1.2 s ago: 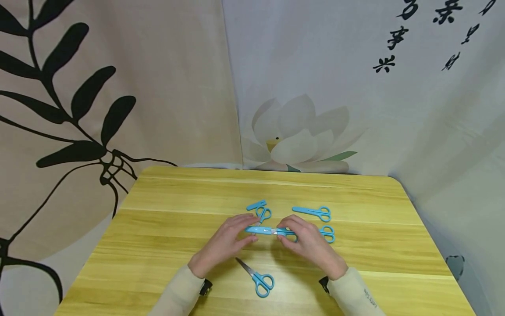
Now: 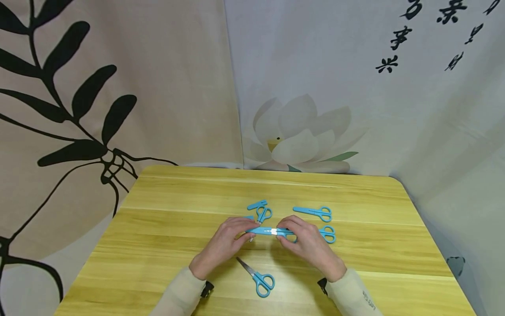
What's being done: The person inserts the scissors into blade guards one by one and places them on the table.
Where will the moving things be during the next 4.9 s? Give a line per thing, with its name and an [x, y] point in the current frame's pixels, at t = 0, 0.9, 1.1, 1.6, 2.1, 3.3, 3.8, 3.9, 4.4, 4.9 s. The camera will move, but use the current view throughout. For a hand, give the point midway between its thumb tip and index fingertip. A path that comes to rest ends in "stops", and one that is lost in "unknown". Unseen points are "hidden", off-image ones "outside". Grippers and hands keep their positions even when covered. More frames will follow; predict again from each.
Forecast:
blue-handled scissors: [280, 232] [279, 232] [279, 232] [279, 231] [278, 232] hidden [279, 234] [281, 234] [301, 234] [317, 241]
blue blade guard: [260, 231] [260, 231] [260, 231] [260, 231] [260, 231] [262, 232] [262, 233] [264, 233] [285, 233] [300, 238]

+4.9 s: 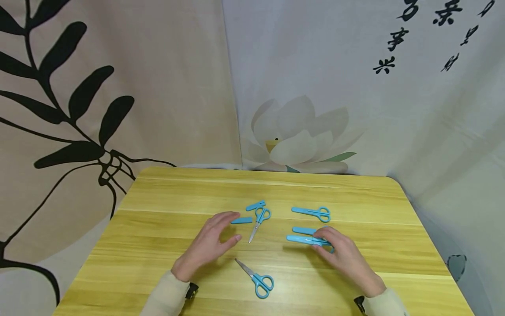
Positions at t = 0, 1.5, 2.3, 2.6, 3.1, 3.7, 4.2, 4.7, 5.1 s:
blue-handled scissors: [316, 241] [327, 257] stops
blue blade guard: [299, 239] [306, 257] [306, 257] stops
right hand: [308, 242] [313, 258] [312, 256] [312, 251] [288, 234] [262, 224] [254, 221] [258, 229] [259, 228]

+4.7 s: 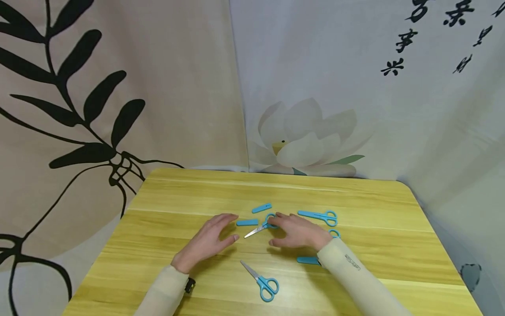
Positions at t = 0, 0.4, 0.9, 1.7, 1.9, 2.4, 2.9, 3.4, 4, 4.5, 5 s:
blue-handled scissors: [264, 226] [265, 228] [265, 226] [265, 227] [266, 227] [273, 230] [278, 236] [281, 240] stops
right hand: [263, 231] [264, 231] [256, 223] [259, 228] [261, 229] [267, 230] [274, 237] [276, 242] stops

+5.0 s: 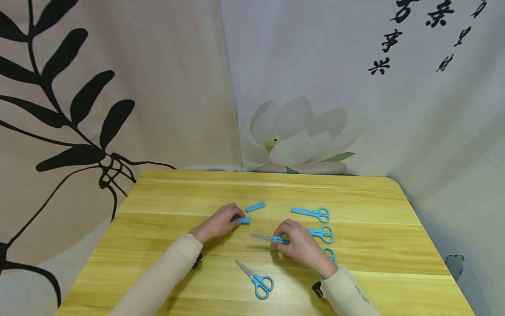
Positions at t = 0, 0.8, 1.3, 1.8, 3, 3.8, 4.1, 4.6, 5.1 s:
blue blade guard: [241, 220] [241, 223] [237, 224] [239, 225] [242, 227] [246, 229] stops
left hand: [239, 221] [239, 224] [234, 224] [236, 226] [239, 228] [242, 230] stops
right hand: [271, 241] [273, 237] [274, 234] [274, 234] [269, 233] [268, 232] [266, 233] stops

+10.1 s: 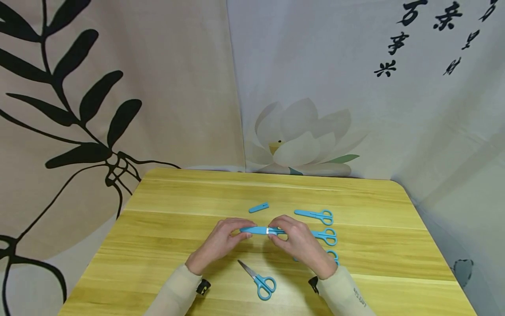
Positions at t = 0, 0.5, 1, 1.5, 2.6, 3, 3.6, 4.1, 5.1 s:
blue-handled scissors: [272, 231] [271, 230] [278, 230] [323, 221] [356, 219] stops
blue blade guard: [254, 230] [255, 231] [261, 230] [307, 218] [341, 216] [345, 217] stops
left hand: [250, 231] [251, 231] [256, 231] [239, 223] unknown
right hand: [264, 232] [263, 233] [271, 232] [317, 223] [349, 219] [351, 219] [352, 223] [347, 217] [273, 255]

